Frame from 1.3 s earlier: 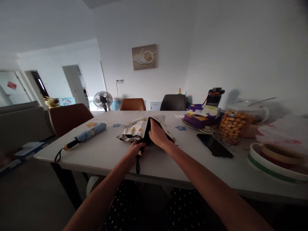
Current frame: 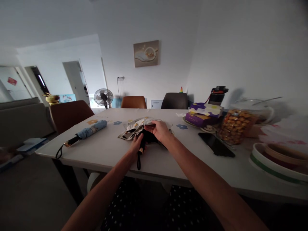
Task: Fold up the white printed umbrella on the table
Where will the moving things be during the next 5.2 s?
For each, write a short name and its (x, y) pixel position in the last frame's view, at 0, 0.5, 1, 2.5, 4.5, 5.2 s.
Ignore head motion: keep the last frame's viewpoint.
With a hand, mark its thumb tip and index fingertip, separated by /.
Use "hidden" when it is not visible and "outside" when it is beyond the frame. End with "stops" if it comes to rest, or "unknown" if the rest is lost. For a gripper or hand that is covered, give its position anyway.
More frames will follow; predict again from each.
white printed umbrella: (142, 128) (142, 128) (142, 130) (139, 133) (136, 134) (135, 134)
left hand: (142, 132)/(144, 135) (139, 134)/(144, 135) (146, 141)/(145, 142) (114, 137)/(114, 140) (125, 144)/(127, 140) (126, 144)/(126, 140)
right hand: (151, 121)/(150, 120) (149, 124)/(152, 123) (157, 123)/(159, 122) (145, 137)/(145, 137) (132, 136)/(131, 132) (144, 124)/(142, 120)

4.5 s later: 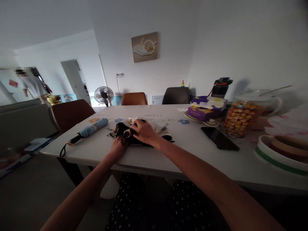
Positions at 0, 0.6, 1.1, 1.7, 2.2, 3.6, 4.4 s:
white printed umbrella: (137, 132) (137, 132) (141, 130) (139, 134) (139, 131) (141, 126) (148, 126)
left hand: (127, 142)/(129, 137) (128, 142)/(128, 138) (127, 142)/(126, 138) (127, 142)/(131, 136) (121, 127)/(120, 122) (152, 136)/(151, 135) (143, 130)/(142, 127)
right hand: (133, 134)/(132, 130) (145, 121)/(142, 117) unknown

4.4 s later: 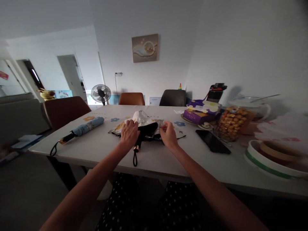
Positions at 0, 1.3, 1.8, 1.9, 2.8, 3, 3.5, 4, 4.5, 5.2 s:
left hand: (138, 130)/(138, 127) (134, 134)/(138, 127) (139, 122)/(143, 121) (138, 124)/(141, 122) (145, 138)/(147, 134) (145, 133)/(148, 131) (136, 137)/(139, 135) (137, 137)/(141, 135) (150, 143)/(141, 149) (145, 136)/(144, 135)
right hand: (160, 129)/(162, 123) (153, 154)/(153, 145) (151, 157)/(151, 148) (152, 152)/(152, 147) (160, 134)/(159, 133) (163, 133)/(161, 133) (168, 134)/(166, 134) (151, 142)/(143, 139) (152, 142)/(147, 134) (155, 142)/(149, 130)

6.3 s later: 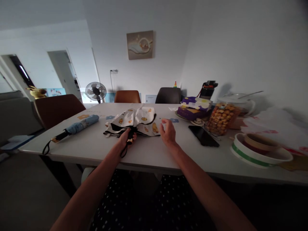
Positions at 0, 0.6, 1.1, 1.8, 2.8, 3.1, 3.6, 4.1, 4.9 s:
white printed umbrella: (135, 122) (136, 120) (136, 121) (128, 121) (137, 122) (133, 122) (134, 121) (137, 122) (140, 122)
left hand: (131, 129)/(134, 131) (134, 129)/(138, 134) (133, 124)/(138, 134) (128, 126)/(131, 129) (136, 126)/(139, 134) (134, 127)/(138, 133) (135, 128)/(137, 132) (137, 129)/(140, 135) (141, 128)/(142, 137)
right hand: (161, 125)/(161, 121) (145, 132)/(144, 126) (140, 130)/(133, 127) (144, 128)/(143, 129) (143, 133)/(135, 130) (149, 127)/(143, 125) (152, 125)/(153, 127) (146, 101)/(148, 105) (128, 113)/(129, 117)

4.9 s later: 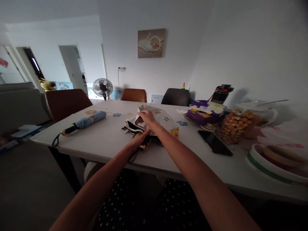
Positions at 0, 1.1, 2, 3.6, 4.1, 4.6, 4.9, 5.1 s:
white printed umbrella: (149, 123) (141, 120) (145, 121) (137, 124) (138, 124) (149, 121) (138, 123) (137, 122)
left hand: (150, 128)/(150, 138) (138, 126)/(141, 130) (143, 127)/(146, 132) (140, 126)/(144, 130) (140, 126)/(144, 130) (143, 127)/(147, 132) (140, 128)/(147, 130) (137, 127)/(144, 127)
right hand: (137, 113)/(138, 116) (163, 121)/(162, 124) (163, 121)/(162, 120) (138, 110)/(141, 115) unknown

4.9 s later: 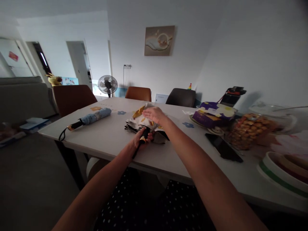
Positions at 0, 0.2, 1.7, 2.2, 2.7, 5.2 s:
white printed umbrella: (144, 122) (143, 121) (143, 107) (156, 105) (147, 106) (161, 120)
left hand: (146, 127)/(154, 130) (143, 126)/(150, 126) (135, 122)/(142, 121) (139, 123)/(145, 128) (136, 123)/(144, 123) (161, 132)/(159, 141)
right hand: (148, 108)/(149, 106) (150, 109)/(150, 108) (152, 126)/(149, 136) (145, 137)/(144, 137) (151, 130)/(147, 134) (177, 121)/(170, 130)

